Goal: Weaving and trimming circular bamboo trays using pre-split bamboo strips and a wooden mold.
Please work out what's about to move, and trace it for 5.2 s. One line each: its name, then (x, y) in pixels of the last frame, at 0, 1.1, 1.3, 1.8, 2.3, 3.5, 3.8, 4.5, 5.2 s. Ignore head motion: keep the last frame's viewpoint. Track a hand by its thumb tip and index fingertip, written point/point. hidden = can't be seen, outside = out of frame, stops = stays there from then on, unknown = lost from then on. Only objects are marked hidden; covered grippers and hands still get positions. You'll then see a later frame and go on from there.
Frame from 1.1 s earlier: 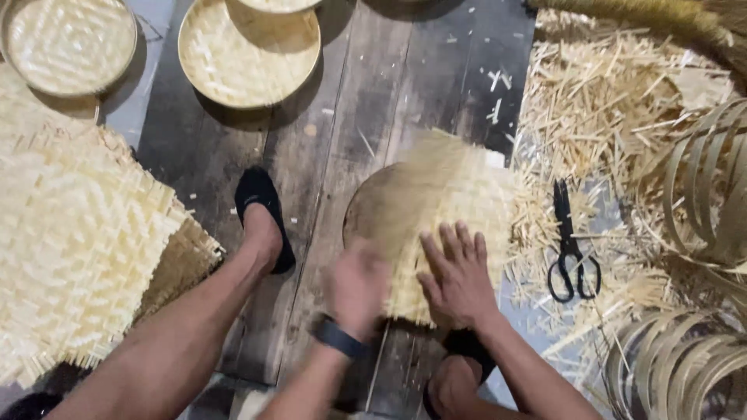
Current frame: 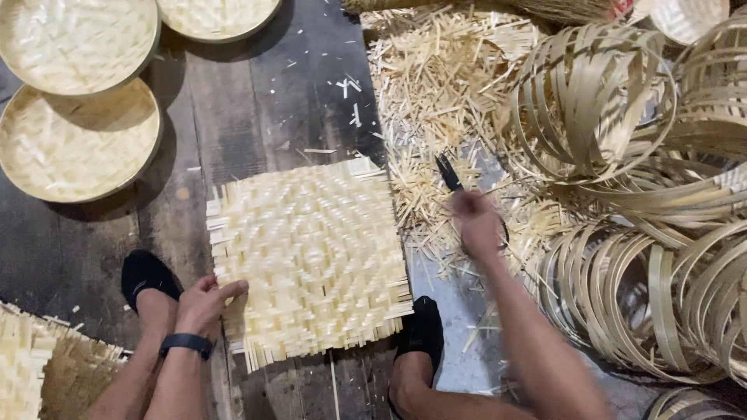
thin bamboo hoop: hidden (537, 87) (460, 125) (314, 238) (316, 244) (323, 259) (324, 259) (329, 258) (324, 262)
left hand: (243, 284)/(231, 281) (332, 209)/(325, 189) (302, 171)/(331, 177) (215, 251)/(226, 238) (247, 266)/(237, 254) (255, 253)/(244, 236) (302, 185)/(303, 176) (306, 182)/(306, 199) (263, 215)/(268, 210)
right hand: (458, 213)/(459, 196) (610, 172)/(601, 178) (528, 212)/(519, 211) (399, 216)/(402, 199) (384, 225)/(389, 209) (387, 238)/(392, 225) (293, 345)/(284, 305) (334, 169)/(333, 178) (370, 199)/(381, 214)

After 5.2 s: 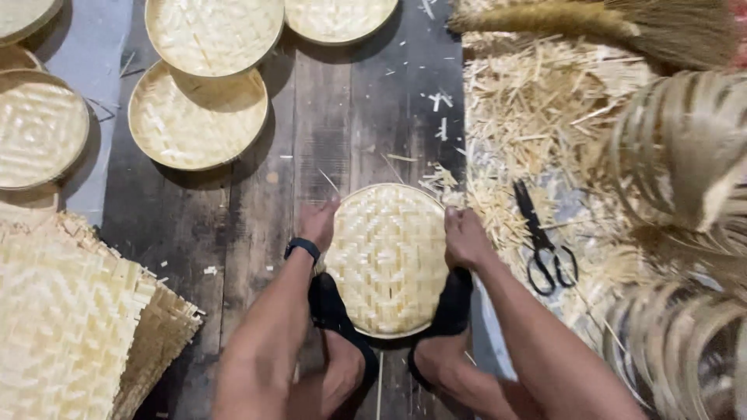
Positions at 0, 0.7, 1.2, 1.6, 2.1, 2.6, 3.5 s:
square woven bamboo mat: (388, 259) (378, 256) (396, 262) (391, 268) (394, 246) (403, 251) (403, 264)
thin bamboo hoop: (388, 261) (377, 255) (401, 266) (393, 271) (394, 251) (402, 256) (401, 266)
black scissors: (539, 239) (539, 239) (539, 239) (530, 234) (528, 252) (480, 239) (461, 223)
left hand: (333, 203)/(337, 198) (294, 228)/(303, 236) (279, 225)/(306, 219) (393, 243)/(336, 227) (442, 261)/(393, 220) (440, 270)/(412, 219) (427, 303)/(429, 242)
right hand: (449, 209)/(454, 225) (458, 247)/(457, 260) (510, 237)/(485, 237) (516, 266)/(539, 255) (524, 292)/(530, 278) (480, 266)/(507, 264) (486, 255)/(507, 245)

